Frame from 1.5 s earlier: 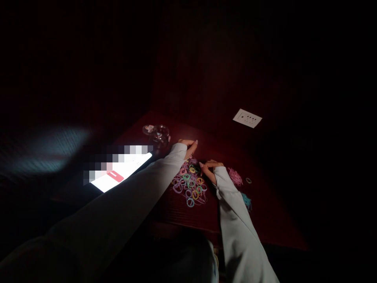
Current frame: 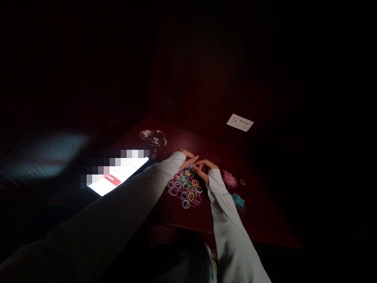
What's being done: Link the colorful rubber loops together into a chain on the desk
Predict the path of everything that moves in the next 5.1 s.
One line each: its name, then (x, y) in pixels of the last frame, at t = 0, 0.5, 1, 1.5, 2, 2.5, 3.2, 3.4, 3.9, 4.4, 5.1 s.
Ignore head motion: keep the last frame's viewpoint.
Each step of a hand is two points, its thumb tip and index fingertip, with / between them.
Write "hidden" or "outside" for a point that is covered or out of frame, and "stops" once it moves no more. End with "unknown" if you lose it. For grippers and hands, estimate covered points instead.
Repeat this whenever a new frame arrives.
teal rubber loop: hidden hidden (192, 165) (188, 171) (193, 163) (204, 157) hidden hidden hidden hidden hidden
left hand: (200, 156)/(189, 166) (203, 153)/(186, 161) (201, 155)/(189, 164) (201, 152)/(185, 160) (201, 155)/(191, 165) (200, 154)/(188, 163) (198, 158)/(185, 162) (197, 154)/(185, 160) (197, 151)/(188, 161) (195, 149)/(188, 159) (194, 148)/(187, 158)
right hand: (193, 167)/(193, 166) (189, 170)/(190, 170) (192, 165)/(190, 169) (188, 169)/(189, 173) (194, 163)/(192, 169) (206, 158)/(202, 162) (251, 200)/(250, 205) (237, 184)/(236, 191) (190, 167)/(191, 167) (183, 173)/(185, 170) (190, 181)/(191, 178)

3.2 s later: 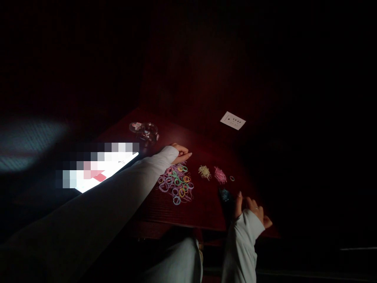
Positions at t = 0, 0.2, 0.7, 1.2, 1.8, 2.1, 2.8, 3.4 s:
left hand: (191, 154)/(178, 157) (190, 150)/(178, 155) (190, 147)/(181, 156) (188, 145)/(180, 155) stops
right hand: (239, 196)/(238, 200) (228, 181)/(226, 187) (182, 163)/(183, 163) (175, 168)/(177, 166) (182, 177)/(183, 174) (183, 177)/(182, 175) (182, 176)/(182, 175) (181, 172)/(182, 172)

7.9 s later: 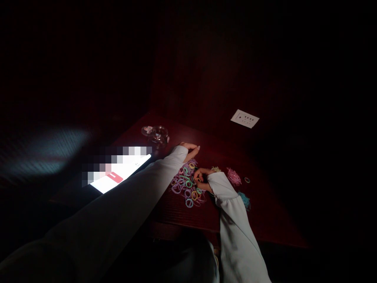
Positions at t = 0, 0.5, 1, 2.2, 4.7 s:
teal rubber loop: hidden hidden (194, 180) (204, 163) (203, 163)
left hand: (200, 147)/(191, 157) (199, 147)/(191, 157) (200, 147)/(191, 157) (209, 157)/(200, 170) (207, 155)/(196, 166)
right hand: (197, 183)/(195, 182) (193, 182)/(192, 180) (195, 181)/(194, 179) (202, 163)/(205, 164) (204, 162)/(202, 167)

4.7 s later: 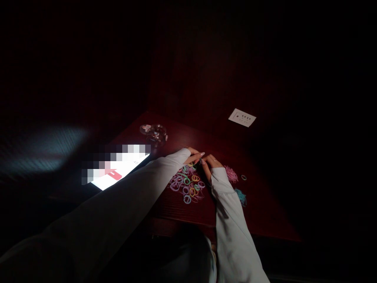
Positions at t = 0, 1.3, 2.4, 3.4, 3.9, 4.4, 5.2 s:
left hand: (205, 153)/(194, 164) (203, 148)/(194, 160) (194, 138)/(189, 153) (186, 164)/(187, 159) (184, 163)/(182, 162) (185, 160)/(183, 160) (182, 161)/(185, 159)
right hand: (202, 160)/(200, 165) (219, 171)/(217, 174) (206, 171)/(205, 178) (190, 172)/(187, 162) (194, 167)/(190, 160) (189, 164)/(190, 166) (189, 172)/(187, 168)

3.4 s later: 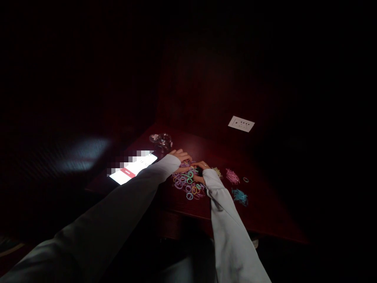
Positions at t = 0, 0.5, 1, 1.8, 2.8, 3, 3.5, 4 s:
right hand: (193, 174)/(190, 166) (196, 170)/(192, 164) (191, 166)/(192, 169) (191, 174)/(190, 171) (194, 165)/(191, 169) (194, 163)/(190, 168) (193, 167)/(190, 168) (190, 167)/(189, 169)

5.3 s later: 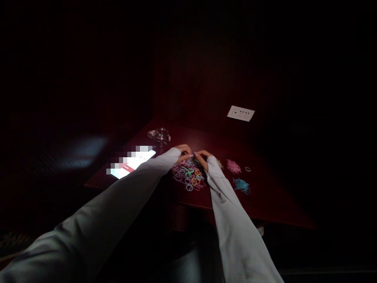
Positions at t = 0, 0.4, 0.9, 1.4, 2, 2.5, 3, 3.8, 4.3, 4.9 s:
teal rubber loop: (194, 155) (193, 156) (193, 155) (208, 159) (247, 182) hidden hidden hidden hidden hidden
left hand: (192, 155)/(188, 157) (192, 155)/(189, 157) (193, 154)/(188, 156) (191, 153)/(192, 153) (194, 156)/(193, 156) (197, 157)/(196, 159) (196, 154)/(197, 156) (191, 145)/(189, 150) (186, 155)/(191, 154) (187, 157)/(190, 158)
right hand: (194, 152)/(193, 156) (193, 154)/(193, 158) (192, 155)/(192, 159) (210, 158)/(209, 161) (251, 181)/(249, 180) (191, 163)/(192, 161) (204, 164)/(200, 168) (215, 159)/(215, 164) (200, 158)/(199, 155) (198, 157)/(196, 157)

